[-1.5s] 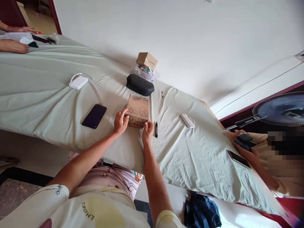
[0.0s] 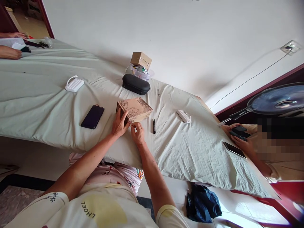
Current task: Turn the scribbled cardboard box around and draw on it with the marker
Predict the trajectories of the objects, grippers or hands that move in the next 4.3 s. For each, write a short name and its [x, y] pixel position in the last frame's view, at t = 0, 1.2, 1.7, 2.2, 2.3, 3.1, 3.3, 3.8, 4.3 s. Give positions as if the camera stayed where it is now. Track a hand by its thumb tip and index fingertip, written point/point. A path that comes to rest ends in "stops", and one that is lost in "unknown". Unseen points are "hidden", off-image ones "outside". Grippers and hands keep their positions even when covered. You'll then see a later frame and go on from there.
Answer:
left hand: [131, 121]/[127, 111] [124, 118]/[124, 110] [124, 119]/[119, 111] [127, 120]/[118, 110] [129, 121]/[116, 109] [121, 114]/[118, 112] [118, 115]/[117, 114] [123, 118]/[117, 108] [131, 120]/[119, 109]
right hand: [132, 126]/[130, 125] [145, 123]/[153, 117] [145, 125]/[147, 120] unknown

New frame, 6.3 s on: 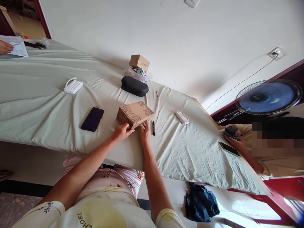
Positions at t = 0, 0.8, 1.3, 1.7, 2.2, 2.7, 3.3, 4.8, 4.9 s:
scribbled cardboard box: [134, 114] [128, 111] [132, 111] [134, 111] [131, 109] [131, 109] [139, 114] stops
left hand: [132, 130]/[128, 130] [117, 117]/[113, 113] [122, 119]/[120, 112] [122, 119]/[121, 114] [122, 118]/[117, 110] [124, 119]/[120, 111] [127, 123]/[128, 115] stops
right hand: [141, 124]/[145, 119] [134, 125]/[134, 122] [139, 125]/[146, 118] [140, 124]/[143, 120] [140, 124]/[141, 123] [135, 127]/[134, 126] [145, 124]/[149, 117] stops

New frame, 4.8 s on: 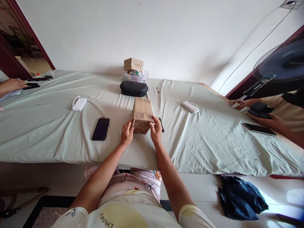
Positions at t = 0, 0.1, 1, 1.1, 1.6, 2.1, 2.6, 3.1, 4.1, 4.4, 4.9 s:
scribbled cardboard box: [143, 115] [141, 116] [137, 119] [137, 119] [137, 115] stops
black marker: [161, 125] [161, 125] [161, 125] [161, 125] [161, 125] [161, 125] [161, 125] [161, 125] [161, 125] [160, 124] [169, 121]
left hand: [133, 127]/[131, 118] [133, 126]/[129, 117] [144, 133]/[140, 122] [144, 132]/[141, 122] [143, 122]/[146, 115] [143, 118]/[146, 112] [125, 118]/[120, 111] [124, 118]/[124, 110] [127, 119]/[125, 111] [129, 122]/[122, 111] [130, 126]/[127, 118]
right hand: [150, 122]/[151, 116] [150, 122]/[151, 115] [155, 119]/[153, 114] [155, 120]/[156, 114] [155, 121]/[154, 119] [151, 125]/[150, 124] [151, 127]/[150, 125] [152, 128]/[151, 126] [156, 128]/[154, 125] [161, 129]/[160, 125] [165, 124]/[170, 119]

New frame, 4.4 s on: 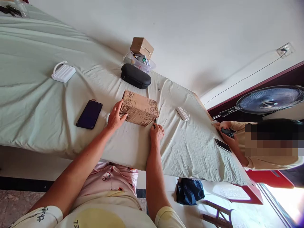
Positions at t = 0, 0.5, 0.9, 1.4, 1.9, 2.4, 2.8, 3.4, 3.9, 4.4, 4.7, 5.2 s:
scribbled cardboard box: [139, 108] [139, 108] [139, 108] [139, 108] [139, 108] [145, 110] stops
black marker: [155, 122] [167, 123] [134, 118] [129, 124] [165, 120] [155, 120] [157, 122] [159, 124] stops
smartphone with dark purple screen: [89, 115] [89, 115] [89, 115] [89, 115] [89, 115] [89, 115] [93, 111] [101, 113] [108, 111] [126, 118] [127, 119] [96, 108]
left hand: [126, 113]/[121, 99] [125, 117]/[123, 107] [124, 116]/[123, 109] [122, 116]/[123, 109] [122, 116]/[119, 104] [107, 111]/[106, 101] [92, 111]/[82, 113] [100, 116]/[93, 110] [96, 112]/[96, 111] [113, 120]/[115, 119] [114, 120]/[116, 119] [84, 108]/[86, 108]
right hand: [154, 127]/[154, 123] [161, 124]/[166, 121] [131, 127]/[131, 121] [127, 125]/[125, 122] [158, 123]/[161, 116] [149, 123]/[149, 120] [152, 122]/[152, 118] [158, 121]/[161, 117] [149, 119]/[143, 119] [127, 142]/[120, 135] [126, 139]/[121, 137] [134, 127]/[130, 125]

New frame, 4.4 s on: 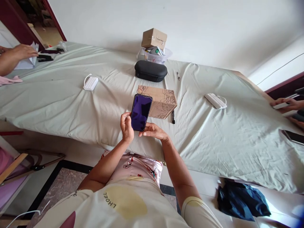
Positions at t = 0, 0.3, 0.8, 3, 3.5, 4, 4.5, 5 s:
smartphone with dark purple screen: [140, 113] [141, 113] [115, 108] [110, 113] stops
left hand: [128, 115]/[131, 115] [129, 116]/[132, 115] [106, 109]/[108, 109] unknown
right hand: [143, 135]/[137, 130] [142, 132]/[138, 131] [149, 121]/[146, 120] unknown

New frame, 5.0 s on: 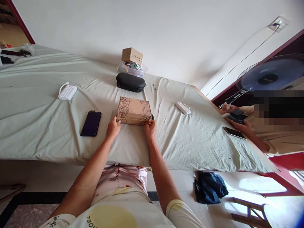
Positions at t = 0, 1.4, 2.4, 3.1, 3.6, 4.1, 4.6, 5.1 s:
scribbled cardboard box: [134, 111] [134, 112] [135, 108] [136, 108] [131, 108] [131, 107] [129, 107] [135, 109]
left hand: [119, 121]/[119, 118] [127, 123]/[128, 115] [126, 120]/[121, 117] [123, 119]/[121, 120] [130, 123]/[116, 110] [133, 127]/[116, 109] [131, 124]/[115, 109] [126, 122]/[118, 108]
right hand: [147, 123]/[148, 122] [148, 119]/[149, 116] [148, 118]/[150, 116] [136, 123]/[139, 127] [130, 126]/[132, 130] [130, 127]/[128, 125] [128, 128]/[126, 123] [132, 124]/[137, 116]

